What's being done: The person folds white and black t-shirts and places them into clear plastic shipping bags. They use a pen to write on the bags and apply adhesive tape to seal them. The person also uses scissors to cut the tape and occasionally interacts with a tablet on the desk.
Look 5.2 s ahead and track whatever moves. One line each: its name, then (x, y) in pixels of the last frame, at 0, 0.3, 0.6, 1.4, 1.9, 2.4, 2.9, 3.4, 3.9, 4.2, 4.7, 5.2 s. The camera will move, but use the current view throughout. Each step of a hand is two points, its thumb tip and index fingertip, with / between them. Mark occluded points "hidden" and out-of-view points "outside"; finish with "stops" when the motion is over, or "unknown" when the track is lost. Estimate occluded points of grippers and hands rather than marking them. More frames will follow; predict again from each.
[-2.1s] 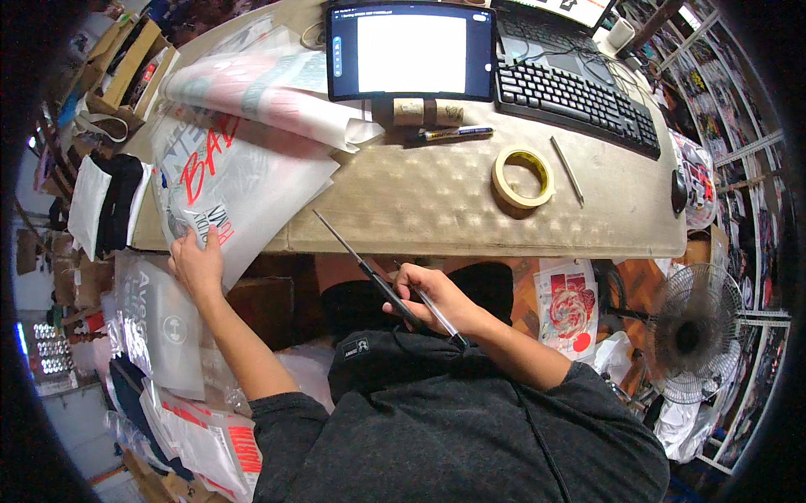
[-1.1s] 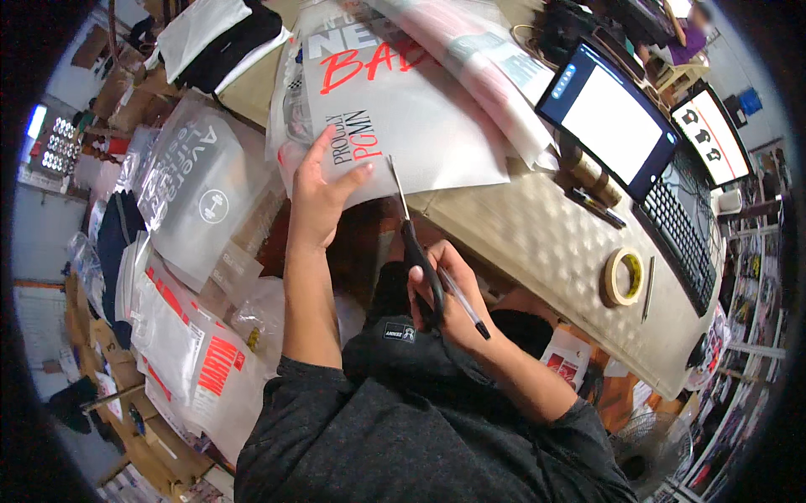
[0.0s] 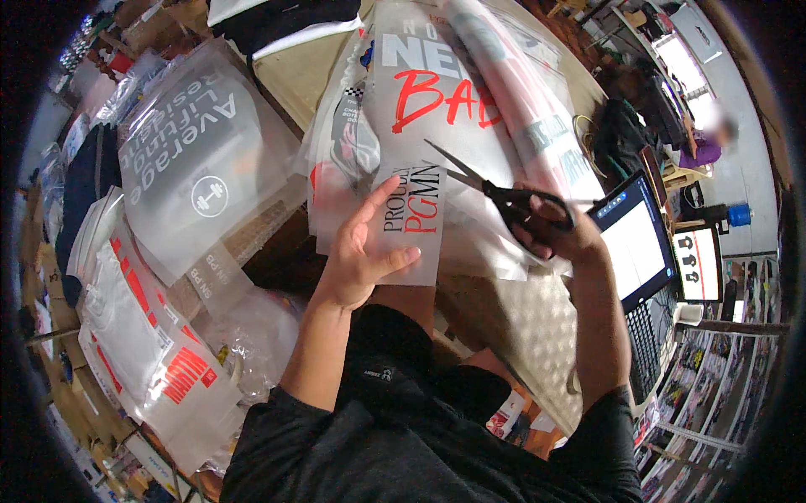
black-handled scissors: (501, 196) (498, 163) (474, 152) (490, 181) (486, 190) (564, 266) (572, 378) (567, 361) stops
clear ballpoint pen: (567, 202) (563, 149) (538, 132) (546, 161) (550, 180) (562, 281) (562, 350) (557, 394) (577, 402) (577, 400) (544, 436) (541, 436)
masking tape roll: (591, 369) (591, 369) (591, 369) (591, 369) (591, 369) (591, 369) (591, 369) (591, 369) (592, 362) (591, 359) (557, 393) (558, 390)
folded white t-shirt: (233, 8) (233, 8) (233, 8) (233, 8) (233, 8) (233, 8) (233, 8) outside outside (502, 235) (466, 246) (466, 246)
small PROUDLY PGMN transfer film: (411, 207) (412, 207) (418, 214) (365, 363) (371, 260) (161, 208) (110, 291) hidden hidden hidden hidden (198, 447)
left hand: (419, 253)/(402, 184) (418, 267)/(404, 190) (419, 274)/(408, 200) (402, 246)/(393, 182) (351, 241)/(350, 180) (186, 257)/(146, 211) (127, 337)/(110, 331) (240, 26)/outside outside (412, 283)/(429, 269) (529, 405)/(550, 370) (522, 442)/(546, 424)
right hand: (530, 192)/(513, 200) (536, 177)/(523, 170) (513, 160)/(511, 158) (483, 174)/(485, 183) (503, 185)/(500, 202) (574, 263)/(562, 237) (592, 365)/(577, 377) (561, 382)/(568, 381) (582, 390)/(592, 383) (577, 389)/(588, 380) (531, 423)/(551, 416) (537, 417)/(555, 412)

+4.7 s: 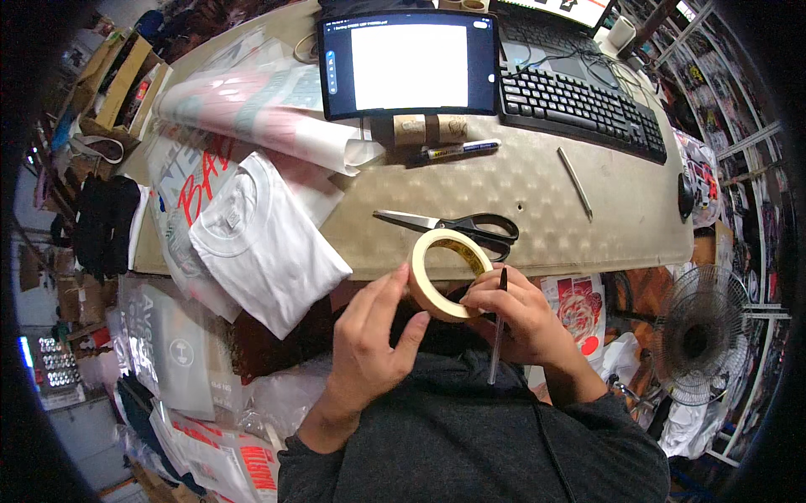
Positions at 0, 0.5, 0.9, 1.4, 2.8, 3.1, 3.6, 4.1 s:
black-handled scissors: (453, 226) (453, 226) (453, 226) (453, 226) (455, 221) (499, 257) (454, 314) (530, 222)
clear ballpoint pen: (497, 327) (500, 327) (497, 355) (509, 373) (504, 244) (548, 316) (494, 379) hidden
masking tape roll: (450, 274) (464, 265) (443, 298) (451, 320) (393, 273) (387, 221) (446, 207) (429, 233)
left hand: (425, 313)/(403, 264) (465, 354)/(463, 318) (444, 339)/(402, 261) (415, 357)/(389, 290) (352, 299)/(356, 299) (345, 250)/(356, 241) (394, 237)/(409, 236) (367, 235)/(371, 228)
right hand: (472, 321)/(470, 302) (477, 310)/(480, 291) (467, 339)/(466, 324) (481, 352)/(477, 354) (492, 242)/(501, 227) (517, 302)/(533, 289) (443, 364)/(475, 346) (540, 260)/(551, 254)

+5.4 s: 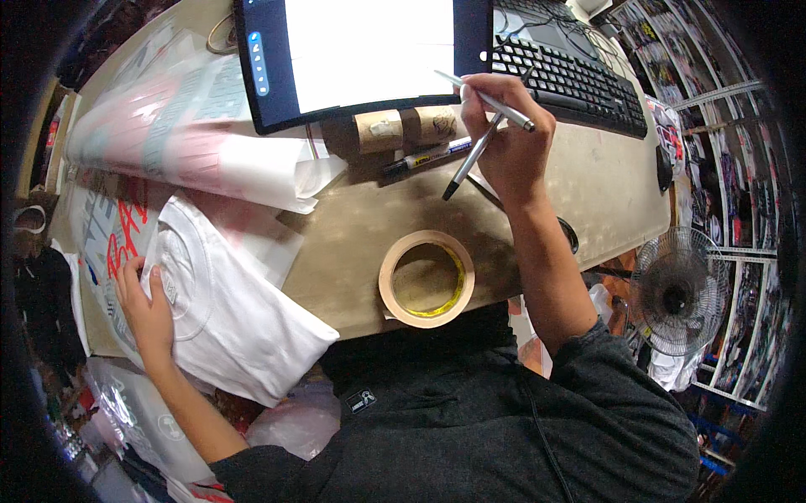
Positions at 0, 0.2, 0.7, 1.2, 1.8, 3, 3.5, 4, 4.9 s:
clear ballpoint pen: (475, 153) (482, 154) (571, 157) (626, 311) (524, 269) (517, 275) (515, 274) (514, 261) (540, 220)
silver stylus: (486, 99) (492, 104) (579, 121) (563, 140) stops
folded white t-shirt: (229, 302) (232, 299) (264, 340) (467, 279) (442, 288) (443, 287) (440, 281) (437, 284) (437, 275)
left hand: (151, 270)/(139, 261) (149, 270)/(137, 265) (176, 370)/(162, 355) (430, 271)/(415, 254) (413, 267)/(386, 237) (411, 267)/(385, 241) (408, 270)/(383, 246) stops
right hand: (467, 91)/(469, 84) (474, 92)/(477, 86) (555, 110)/(563, 119) (633, 274)/(552, 221) (451, 244)/(474, 261) (443, 252)/(459, 264) (447, 248)/(469, 267) (448, 243)/(462, 257) (505, 193)/(504, 219)

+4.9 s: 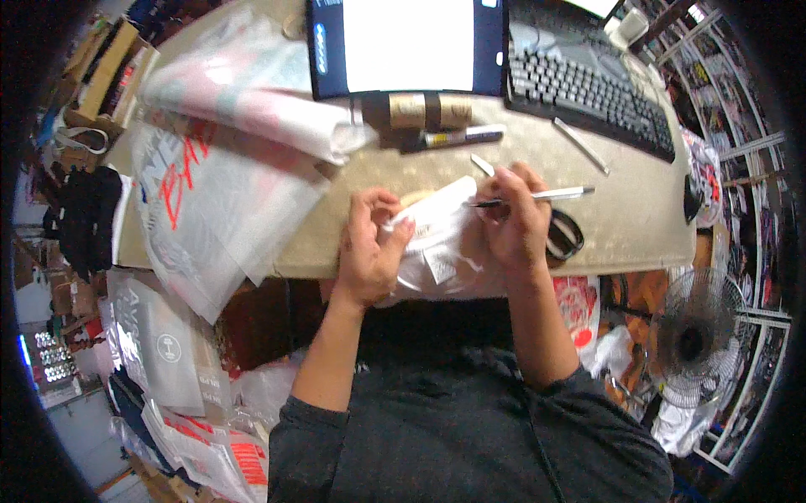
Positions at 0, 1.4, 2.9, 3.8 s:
clear ballpoint pen: (535, 196) (529, 216) (502, 248) (515, 236)
masking tape roll: (418, 199) (440, 216) (424, 229) (437, 222)
folded white t-shirt: (438, 239) (193, 417) (191, 447) (191, 447)
stack of PGMN transfer sheets: (252, 101) (252, 101) (225, 132) (241, 124)
left hand: (408, 223)/(391, 199) (179, 445)/(168, 445) (141, 240)/(160, 230) (208, 174)/(207, 168)
right hand: (503, 168)/(501, 192) (460, 180)/(444, 182) (452, 210)/(439, 207) (466, 194)/(450, 201)

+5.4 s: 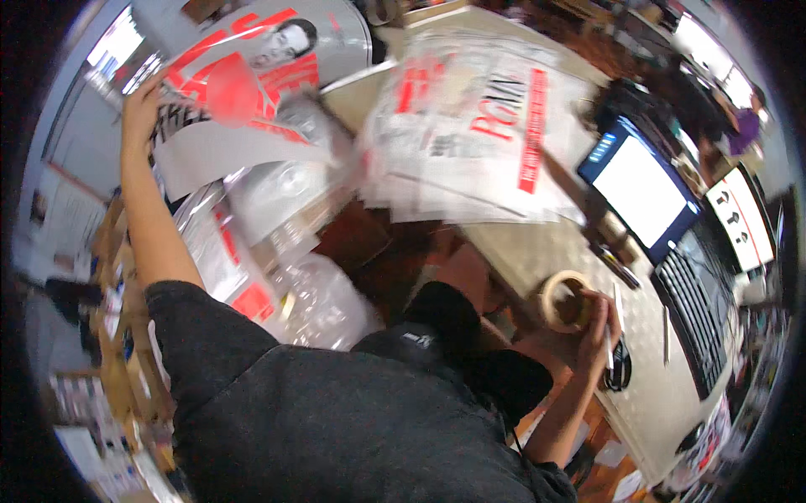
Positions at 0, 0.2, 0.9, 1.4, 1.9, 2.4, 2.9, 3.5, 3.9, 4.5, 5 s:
clear ballpoint pen: (608, 345) (619, 338) (604, 346) (586, 358) (656, 358) (663, 312) (642, 280) (650, 302) (660, 308) (562, 354) (580, 387)
masking tape roll: (568, 302) (574, 303) (569, 300) (568, 299) (571, 301) (571, 301) (571, 301) (571, 301) (571, 301) (566, 300) (575, 318)
silver stylus: (666, 334) (666, 334) (666, 334) (666, 334) (666, 331) (675, 276) (656, 268) (670, 283) (684, 289) (669, 315) (669, 315)
folded black t-shirt: (340, 45) (340, 45) (340, 45) (339, 45) (352, 37) (521, 216) (504, 203) stops
JOKE LANG portrait transfer sheet: (246, 88) (161, 196) (214, 280) hidden hidden hidden (223, 267) stops
left hand: (155, 91)/(165, 76) (123, 275)/(121, 264) (176, 260)/(164, 245) (321, 58)/(327, 30) (324, 42)/(320, 25) (553, 173)/(553, 161) (586, 140)/(594, 150) (586, 139)/(594, 151) (585, 134)/(590, 142) (531, 289)/(540, 273) (557, 324)/(550, 323)
right hand: (603, 298)/(588, 294) (611, 297)/(597, 292) (601, 294)/(592, 290) (583, 306)/(581, 299) (665, 339)/(672, 332) (674, 260)/(677, 266) (653, 247)/(654, 247) (670, 262)/(667, 264) (683, 264)/(685, 266) (553, 336)/(561, 324) (571, 347)/(584, 336)

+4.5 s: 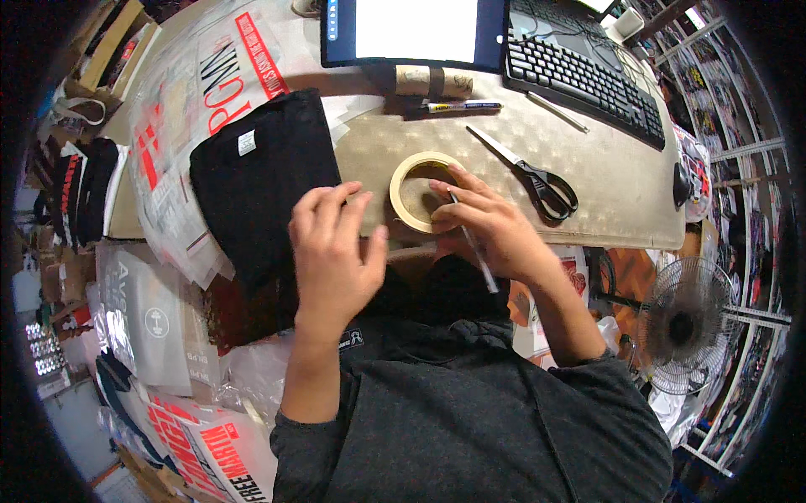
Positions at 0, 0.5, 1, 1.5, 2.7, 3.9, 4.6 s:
black-handled scissors: (530, 174) (530, 174) (533, 210) (466, 274) (552, 168) (565, 177) (565, 177)
clear ballpoint pen: (475, 246) (524, 265) (577, 266) (519, 348) (573, 214) (508, 198) (499, 177)
masking tape roll: (428, 192) (455, 206) (452, 172) (472, 129) (515, 145) stops
folded black t-shirt: (264, 182) (264, 182) (264, 182) (264, 182) (277, 185) (420, 234) (414, 229)
left hand: (377, 227)/(368, 203) (433, 240)/(425, 244) (399, 200)/(408, 200) (419, 151)/(436, 152) (250, 127)/(248, 125) (423, 181)/(414, 164) (413, 177)/(404, 163)
right hand: (449, 237)/(445, 221) (475, 238)/(478, 215) (547, 247)/(561, 239) (459, 335)/(484, 310) (554, 186)/(567, 181) (457, 155)/(440, 155) (438, 152)/(450, 174)

